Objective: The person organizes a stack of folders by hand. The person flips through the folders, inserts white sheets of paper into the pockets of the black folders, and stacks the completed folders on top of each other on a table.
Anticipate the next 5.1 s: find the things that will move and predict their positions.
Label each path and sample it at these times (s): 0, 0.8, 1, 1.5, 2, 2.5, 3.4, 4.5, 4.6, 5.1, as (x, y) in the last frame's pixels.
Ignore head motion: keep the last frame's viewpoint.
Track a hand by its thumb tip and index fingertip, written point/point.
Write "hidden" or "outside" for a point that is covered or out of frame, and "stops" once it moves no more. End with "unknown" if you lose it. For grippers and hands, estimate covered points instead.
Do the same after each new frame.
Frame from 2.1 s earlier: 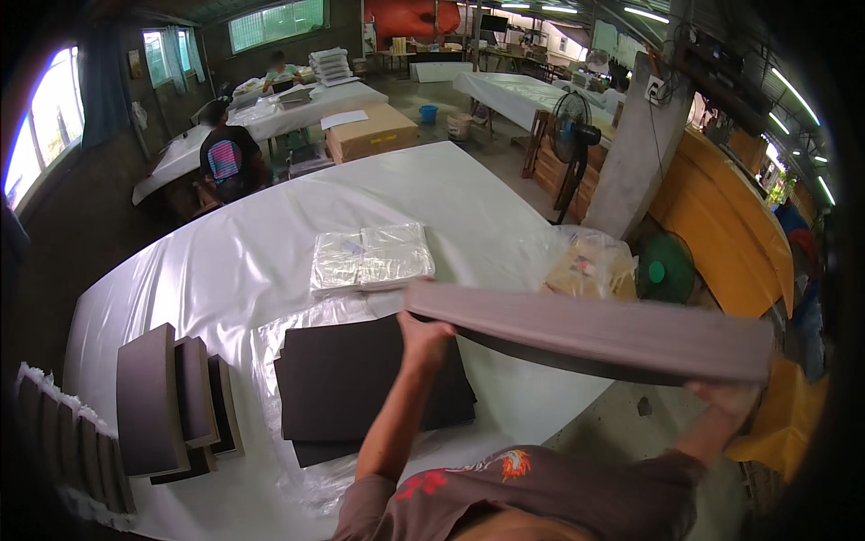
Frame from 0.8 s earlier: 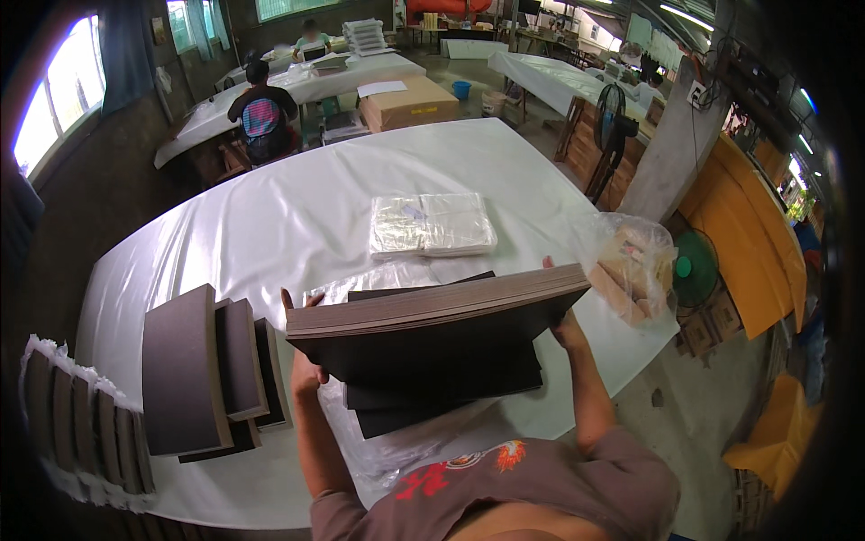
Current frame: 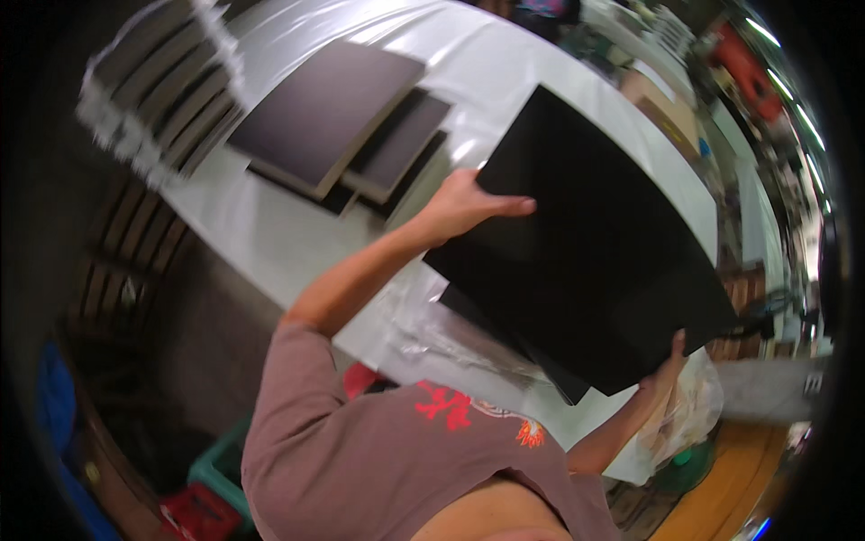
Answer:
stack of black folders: (584, 243) (373, 66) (372, 104) (364, 88) stops
stack of black folders: (507, 338) (507, 338) (507, 338) (507, 338) (558, 300) (534, 289) (564, 302) (569, 321) stops
left hand: (522, 208)/(507, 187) (328, 3)/(333, 22) (320, 49)/(316, 64) (273, 30)/(260, 15) (502, 238)/(488, 215) (501, 215)/(466, 214) (519, 228)/(499, 198) (458, 217)/(503, 186) (443, 207)/(496, 190) (475, 193)/(494, 180)
right hand: (675, 326)/(672, 317) (519, 70)/(513, 90) (491, 99)/(488, 119) (556, 182)/(558, 183) (620, 347)/(608, 356) (609, 322)/(596, 319) (644, 365)/(646, 359) (627, 424)/(661, 379) (628, 422)/(663, 377) (631, 408)/(642, 379)

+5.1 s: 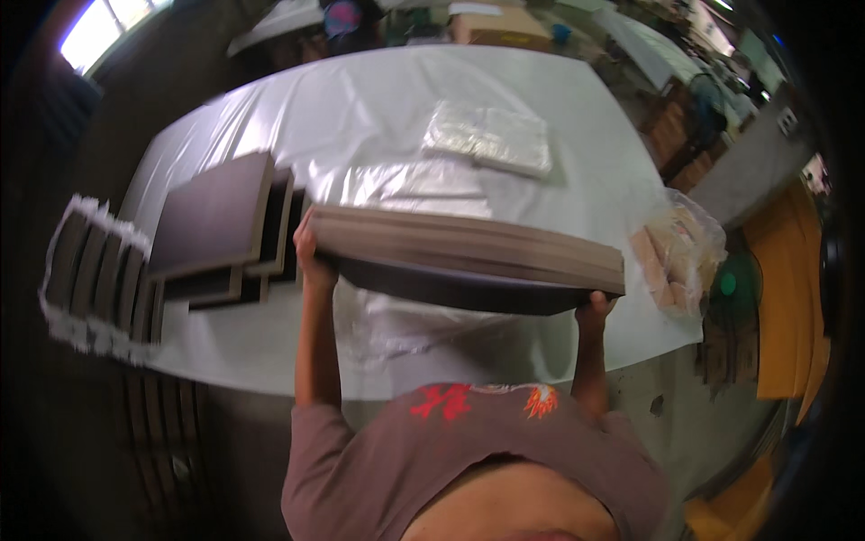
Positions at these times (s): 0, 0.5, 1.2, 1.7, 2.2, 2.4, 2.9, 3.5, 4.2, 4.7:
stack of black folders: (462, 260) (440, 275) (452, 273) (457, 273) (453, 281) stops
left hand: (300, 232)/(320, 209) (292, 250)/(314, 197) (489, 316)/(483, 243) (489, 314)/(484, 252) (488, 321)/(483, 265) (488, 322)/(487, 258) (487, 327)/(489, 263) stops
right hand: (591, 293)/(596, 258) (599, 312)/(616, 225) (602, 305)/(587, 227) (540, 267)/(508, 229) (536, 225)/(504, 206) (537, 232)/(503, 222) (537, 270)/(505, 210) (537, 229)/(502, 206) (534, 262)/(507, 203) (533, 251)/(502, 202)

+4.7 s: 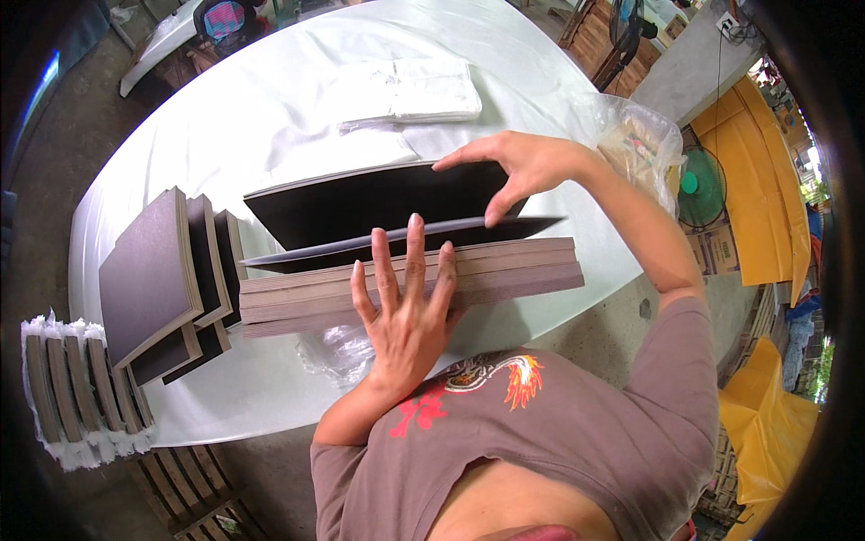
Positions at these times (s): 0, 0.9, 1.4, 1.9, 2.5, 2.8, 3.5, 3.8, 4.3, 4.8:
right hand: (490, 216)/(441, 169) (495, 243)/(440, 171) (482, 200)/(448, 175) (471, 190)/(441, 170) (492, 250)/(438, 177) (488, 239)/(439, 177) (480, 223)/(440, 172) (473, 188)/(431, 153) (493, 258)/(438, 173) (480, 204)/(436, 172)

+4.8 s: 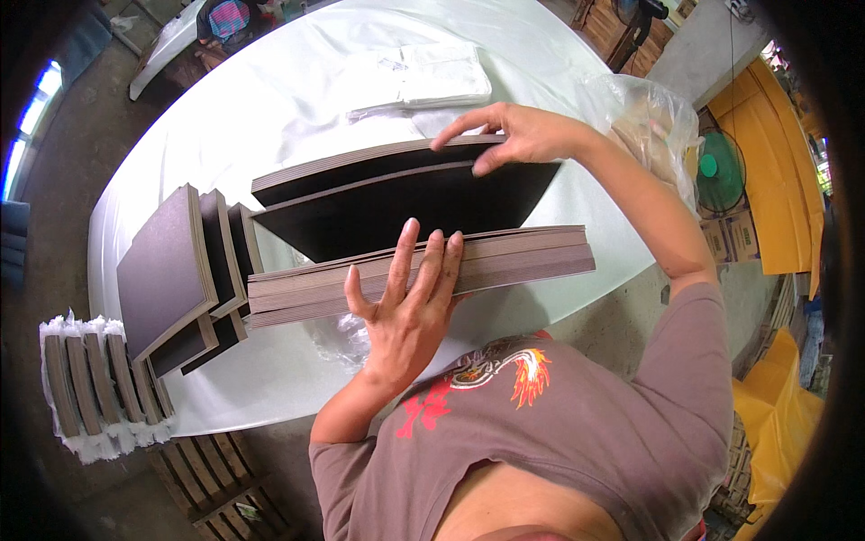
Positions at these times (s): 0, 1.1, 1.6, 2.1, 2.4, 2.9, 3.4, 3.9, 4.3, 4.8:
right hand: (486, 187)/(440, 157) (482, 191)/(449, 166) (475, 186)/(441, 165) (509, 243)/(442, 170) (501, 213)/(441, 170) (506, 238)/(451, 175) (492, 195)/(450, 172) (504, 239)/(450, 168) (493, 186)/(451, 173) (483, 191)/(445, 174)

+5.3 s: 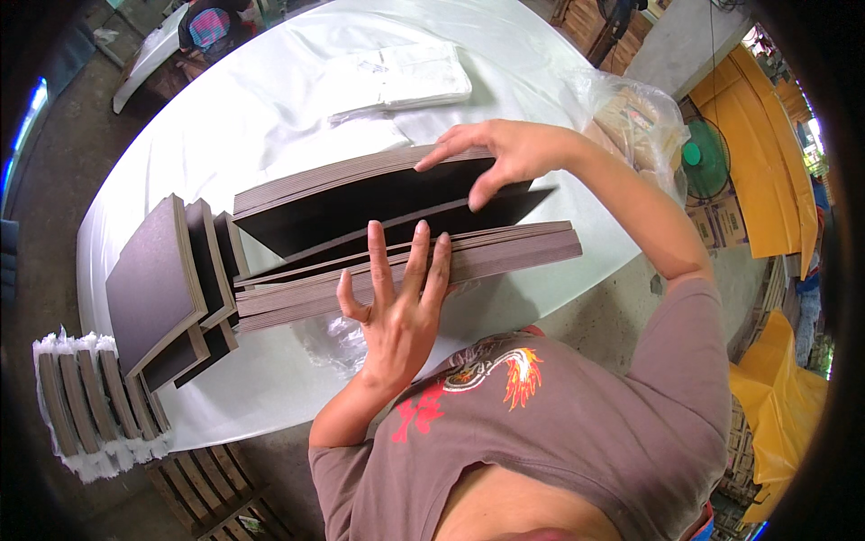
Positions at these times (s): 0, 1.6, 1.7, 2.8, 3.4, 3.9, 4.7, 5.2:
right hand: (477, 209)/(429, 174) (466, 192)/(434, 176) (464, 195)/(434, 175) (484, 234)/(435, 170) (471, 186)/(430, 170) (463, 178)/(423, 169) (491, 230)/(436, 176) (480, 203)/(442, 184)

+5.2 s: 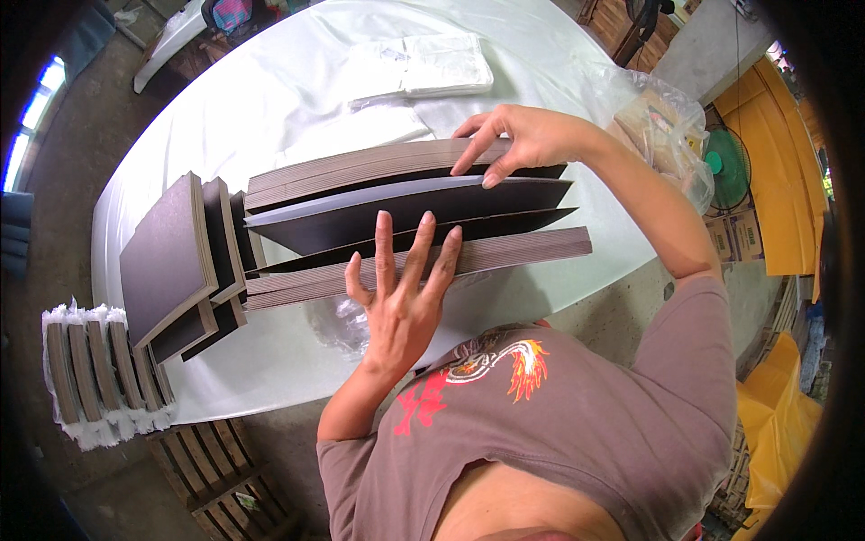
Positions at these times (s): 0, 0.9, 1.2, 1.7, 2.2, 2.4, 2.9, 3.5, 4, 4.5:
stack of black folders: (414, 220) (410, 238) (413, 243) (414, 233) (407, 244) (404, 240) (413, 235) (406, 240) stops
black and white sheet: hidden (408, 216) (412, 218) (417, 259) (225, 123) (115, 112) (382, 62) (396, 92) stops
left hand: (439, 271)/(454, 235) (428, 353)/(450, 305) (399, 235)/(400, 187) (380, 269)/(381, 258) (75, 155)/(54, 157) unknown
right hand: (493, 192)/(456, 171) (492, 186)/(456, 154) (496, 190)/(455, 150) (496, 183)/(450, 138) (476, 171)/(455, 139) (480, 170)/(459, 151) (494, 196)/(472, 175) (507, 228)/(476, 173) (519, 269)/(478, 197) (504, 204)/(464, 181)

